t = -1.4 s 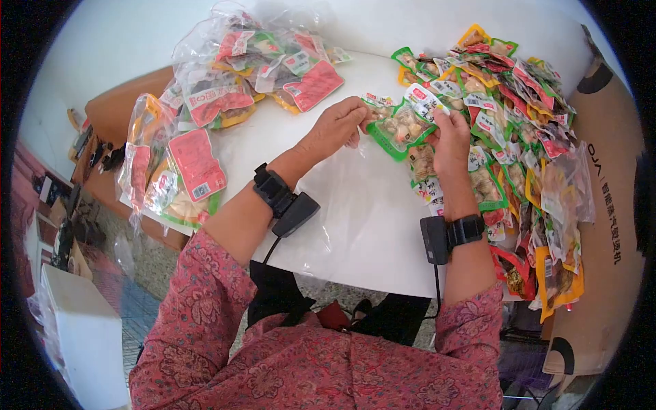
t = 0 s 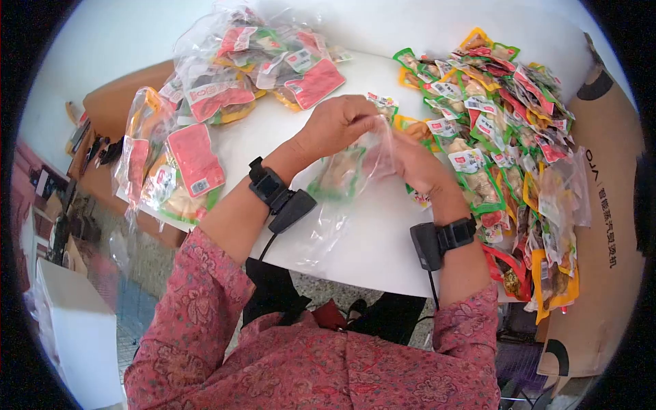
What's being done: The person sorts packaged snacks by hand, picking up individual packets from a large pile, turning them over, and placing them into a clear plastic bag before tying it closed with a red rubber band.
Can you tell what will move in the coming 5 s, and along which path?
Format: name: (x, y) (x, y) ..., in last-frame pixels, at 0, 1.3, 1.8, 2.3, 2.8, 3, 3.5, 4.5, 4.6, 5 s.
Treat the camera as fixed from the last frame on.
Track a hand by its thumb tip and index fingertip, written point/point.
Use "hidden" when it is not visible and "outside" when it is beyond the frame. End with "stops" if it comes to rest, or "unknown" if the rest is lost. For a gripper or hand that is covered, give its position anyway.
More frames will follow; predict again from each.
clear plastic bag: (333, 200) (330, 208) (337, 204) (347, 204) (347, 207) (349, 211) (346, 216) (351, 213) stops
green-edged snack packet with brownish pieces: (343, 172) (342, 177) (303, 239) (309, 239) (311, 242) stops
yellow-edged snack packet: (413, 130) (413, 130) (413, 130) (413, 130) (416, 132) (419, 130) (418, 121) (378, 128) stops
left hand: (378, 126)/(372, 124) (361, 113)/(345, 119) (363, 105)/(353, 112) (354, 112)/(355, 119) (363, 139)/(370, 136) (365, 146)/(371, 144) (371, 147)/(376, 146) (374, 121)/(380, 121) (371, 121)/(379, 123) (365, 114)/(374, 127)
right hand: (379, 139)/(368, 128) (377, 143)/(374, 142) (388, 126)/(383, 119) (399, 141)/(407, 116) (399, 151)/(405, 131) (402, 143)/(413, 127) (455, 103)/(450, 104) (395, 120)/(389, 122) (392, 123)/(388, 126) (397, 122)/(391, 128)

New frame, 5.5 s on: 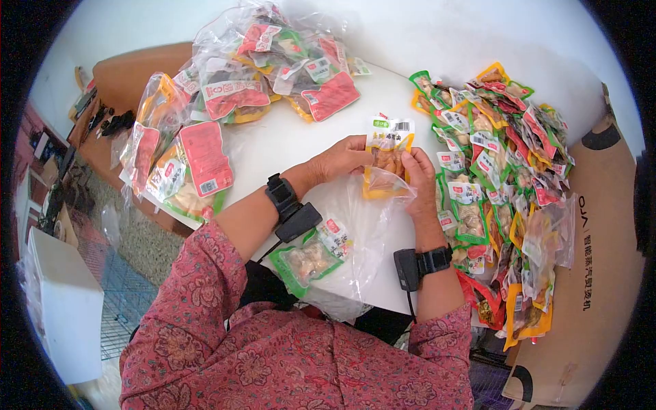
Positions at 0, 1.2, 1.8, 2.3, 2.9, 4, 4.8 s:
yellow-edged snack packet: (388, 158) (387, 157) (387, 158) (393, 155) (399, 153) (405, 146) (405, 146)
right hand: (406, 154)/(400, 154) (405, 154)/(399, 155) (404, 153)/(398, 156) (414, 150)/(407, 154) (420, 149)/(413, 150) stops

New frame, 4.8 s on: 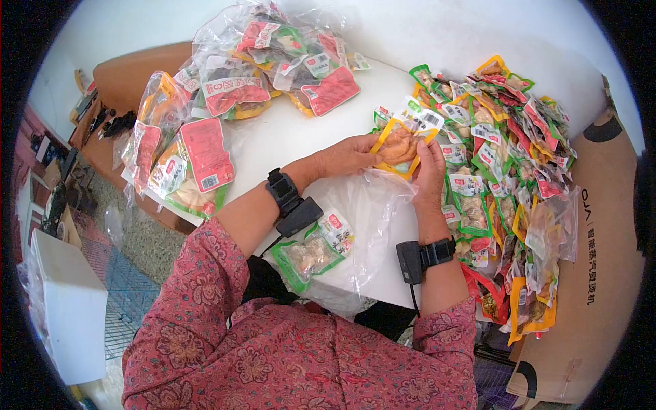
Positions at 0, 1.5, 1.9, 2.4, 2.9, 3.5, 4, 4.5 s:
clear plastic bag: (352, 232) (350, 227) (350, 229) (349, 228) (351, 222) (360, 214) (347, 217) (341, 211)
yellow-edged snack packet: (406, 138) (396, 134) (403, 141) (404, 150) (418, 144) (394, 157) (335, 222) (336, 217)
left hand: (383, 161)/(394, 144) (377, 141)/(368, 135) (376, 134)/(375, 145) (382, 141)/(378, 149) (383, 152)/(381, 149) (402, 143)/(399, 143) (407, 128)/(400, 134) (371, 129)/(369, 138)
right hand: (423, 141)/(416, 140) (443, 137)/(414, 126) (427, 140)/(415, 139) (432, 140)/(426, 145) (443, 141)/(440, 143) (422, 142)/(420, 135) (372, 177)/(361, 171) (394, 156)/(385, 154)

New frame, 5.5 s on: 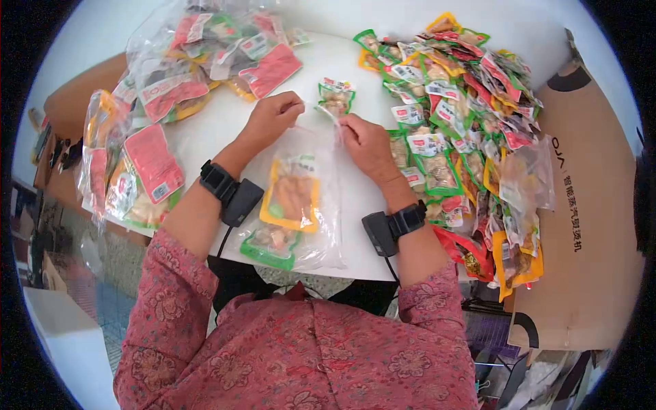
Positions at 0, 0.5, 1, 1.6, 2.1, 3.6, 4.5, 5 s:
clear plastic bag: (295, 195) (299, 192) (299, 191) (300, 203) (296, 212) (301, 214) (300, 214) (305, 217)
yellow-edged snack packet: (292, 191) (294, 189) (293, 191) (298, 198) (301, 207) (303, 205) stops
green-edged snack packet with pale chicken feet: (448, 111) (448, 111) (444, 104) (361, 110) (340, 97) (334, 128) (335, 128) (348, 117)
left hand: (302, 109)/(299, 114) (302, 112)/(300, 116) (302, 114)/(300, 117) (312, 107)/(325, 104) (321, 112)/(330, 108) (319, 115)/(327, 109) (308, 97)/(322, 110) (326, 134)/(336, 127)
right hand: (343, 127)/(341, 124) (387, 116)/(398, 99) (423, 123)/(437, 114) (414, 91)/(402, 79) (365, 106)/(355, 98) (352, 119)/(348, 122) (353, 117)/(349, 121) (370, 110)/(365, 111)

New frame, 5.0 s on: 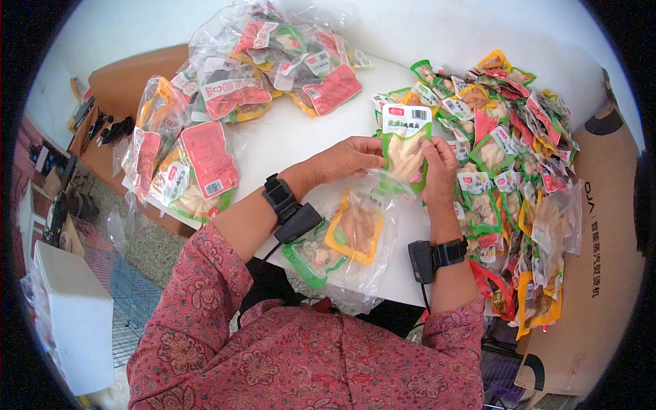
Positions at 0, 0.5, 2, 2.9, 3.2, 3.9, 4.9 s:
green-edged snack packet with brownish pieces: (315, 255) (315, 257) (315, 256) (316, 258) (316, 258) (317, 257) (310, 269)
green-edged snack packet with pale chicken feet: (405, 147) (404, 145) (412, 144) (410, 146) (410, 146) (406, 147) (327, 219)
left hand: (385, 160)/(394, 155) (389, 171)/(398, 162) (385, 156)/(384, 163) (382, 157)/(385, 159) (381, 157)/(385, 158) (378, 152)/(376, 153) (376, 144)/(364, 153)
right hand: (426, 143)/(421, 143) (424, 143)/(419, 143) (436, 138)/(428, 133) (439, 137)/(429, 133) (439, 137)/(428, 135) (436, 142)/(435, 128) (373, 180)/(361, 178)

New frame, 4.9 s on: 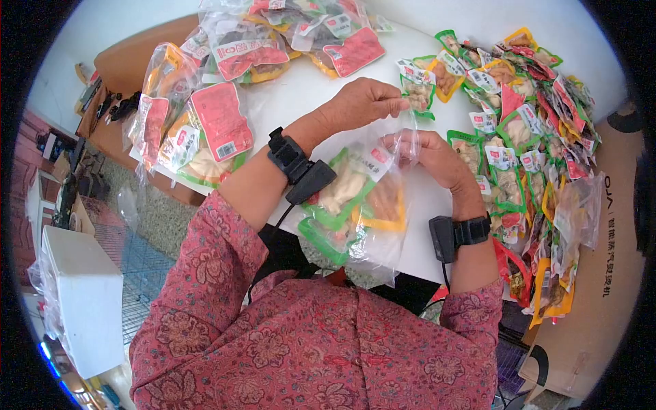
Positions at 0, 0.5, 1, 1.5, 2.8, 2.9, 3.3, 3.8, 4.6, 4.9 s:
clear plastic bag: (364, 200) (366, 184) (363, 189) (367, 187) (369, 186) (368, 186) (370, 182) (370, 185) (373, 190) (368, 193)
small dark snack packet with white label: hidden hidden hidden hidden hidden hidden hidden hidden (487, 90) (387, 79)
left hand: (403, 106)/(390, 115) (391, 92)/(383, 101) (391, 100)/(385, 106) (393, 102)/(391, 108) (394, 105)/(390, 110) (394, 105)/(390, 110) (391, 104)/(388, 110) (387, 105)/(387, 109) (390, 81)/(409, 102) (379, 70)/(396, 85)
right hand: (399, 145)/(386, 142) (410, 133)/(398, 128) (406, 136)/(394, 132) (405, 134)/(395, 133) (406, 131)/(397, 134) (404, 131)/(396, 134) (453, 147)/(455, 146) (524, 233)/(535, 240) (502, 107)/(497, 110) (398, 128)/(399, 112)

